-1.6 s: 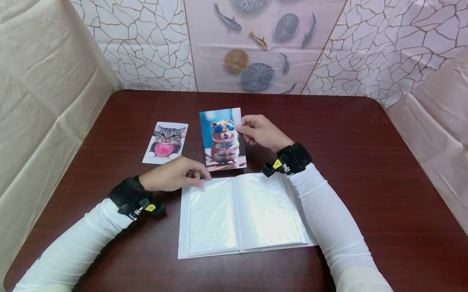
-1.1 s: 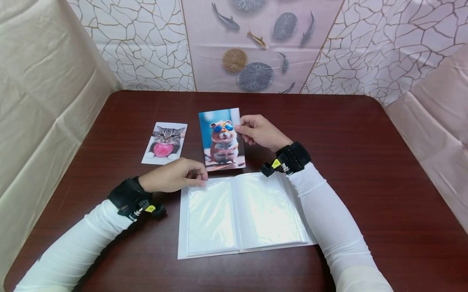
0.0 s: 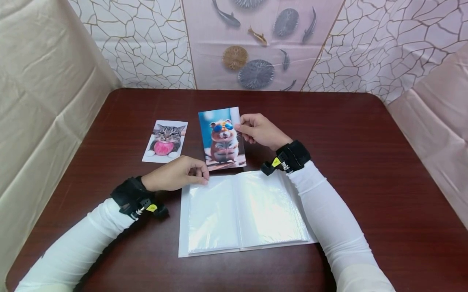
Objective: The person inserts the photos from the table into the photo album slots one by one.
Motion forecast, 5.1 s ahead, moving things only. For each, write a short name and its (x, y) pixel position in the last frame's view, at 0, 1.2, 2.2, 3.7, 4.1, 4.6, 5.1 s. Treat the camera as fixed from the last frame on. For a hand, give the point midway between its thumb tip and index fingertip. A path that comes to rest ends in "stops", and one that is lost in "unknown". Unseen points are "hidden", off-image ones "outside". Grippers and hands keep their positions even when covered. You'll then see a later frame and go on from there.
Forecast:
photo of hamster in sunglasses: (222, 139) (212, 147) (209, 151) (211, 158) (212, 157) (212, 158) (212, 164)
left hand: (213, 183) (200, 180) (197, 178) stops
right hand: (243, 131) (233, 138) (231, 142) (224, 137) (225, 136) (225, 137) (224, 141)

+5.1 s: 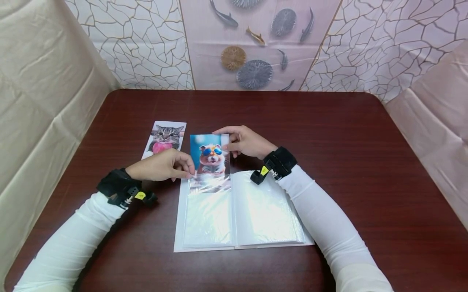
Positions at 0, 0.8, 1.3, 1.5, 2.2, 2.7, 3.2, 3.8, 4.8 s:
photo of hamster in sunglasses: (211, 164) (210, 171) (210, 175) (210, 177) (210, 186) (211, 191) (211, 195) (211, 199) (209, 207)
left hand: (198, 176) (202, 157) (203, 160) (203, 161) (204, 165) (203, 168) (202, 170) (202, 172) (202, 175)
right hand: (223, 142) (223, 146) (223, 149) (223, 151) (223, 158) (223, 162) (223, 166) (225, 168) (225, 172)

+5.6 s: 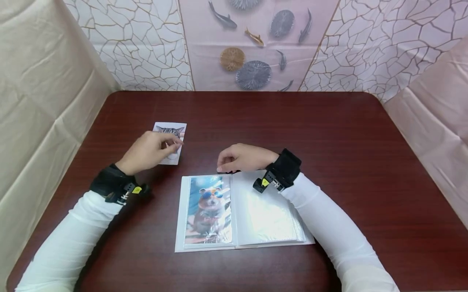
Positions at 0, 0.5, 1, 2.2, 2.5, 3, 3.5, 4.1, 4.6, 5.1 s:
photo of cat with pink heart: (164, 144) (164, 144) (162, 143) (169, 136) (180, 137) (198, 132) (221, 135) (226, 139) stops
left hand: (186, 147) (165, 136) (161, 145) (164, 133) (172, 134) (188, 133) (210, 142) (215, 146) stops
right hand: (224, 171) (239, 177) (260, 175) (264, 175) (264, 175) (262, 174) (260, 174) (261, 172) (261, 172) (265, 175)

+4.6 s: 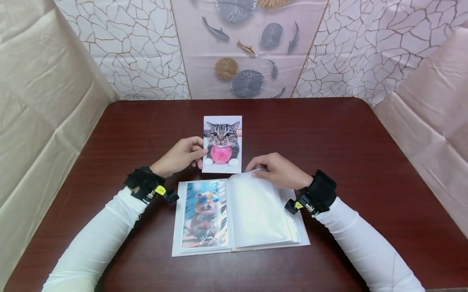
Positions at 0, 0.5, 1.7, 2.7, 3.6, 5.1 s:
photo of cat with pink heart: (222, 144) (223, 142) (232, 141) (242, 144) (243, 147) (241, 151)
left hand: (212, 152) (213, 152) (223, 152) (232, 156) (229, 138) (232, 140)
right hand: (254, 174) (258, 178) (260, 168) (256, 160) stops

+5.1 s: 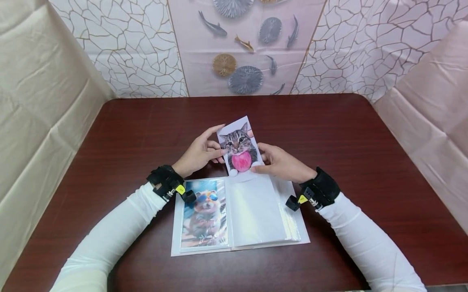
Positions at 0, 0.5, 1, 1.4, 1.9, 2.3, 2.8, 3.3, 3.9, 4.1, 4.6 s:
photo of cat with pink heart: (240, 149) (241, 155) (242, 157) (243, 161) (244, 164) (245, 168) (245, 172) (246, 176) (246, 180) (247, 181) (247, 187)
left hand: (230, 138) (231, 142) (231, 143) (233, 145) (234, 147) (234, 149) (235, 153) (235, 156) (236, 159) stops
right hand: (254, 161) (255, 160) (255, 160) (256, 158) (258, 146) (257, 149) (257, 153) (257, 155) (257, 157) (257, 158) (257, 161)

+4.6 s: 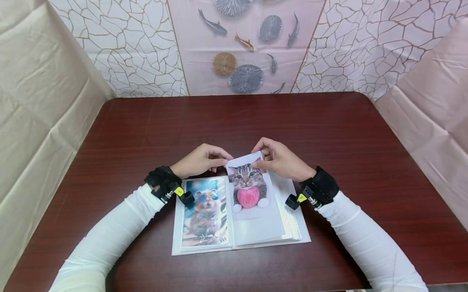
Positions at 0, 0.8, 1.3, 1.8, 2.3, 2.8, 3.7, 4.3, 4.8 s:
photo of cat with pink heart: (248, 187) (249, 195) (250, 200) (252, 202) stops
left hand: (235, 161) (236, 166) (236, 168) (236, 169) (230, 169) (206, 177) (194, 180) (197, 174) (203, 165)
right hand: (258, 160) (258, 164) (257, 165) (258, 165) (257, 169) (258, 172) (264, 176) stops

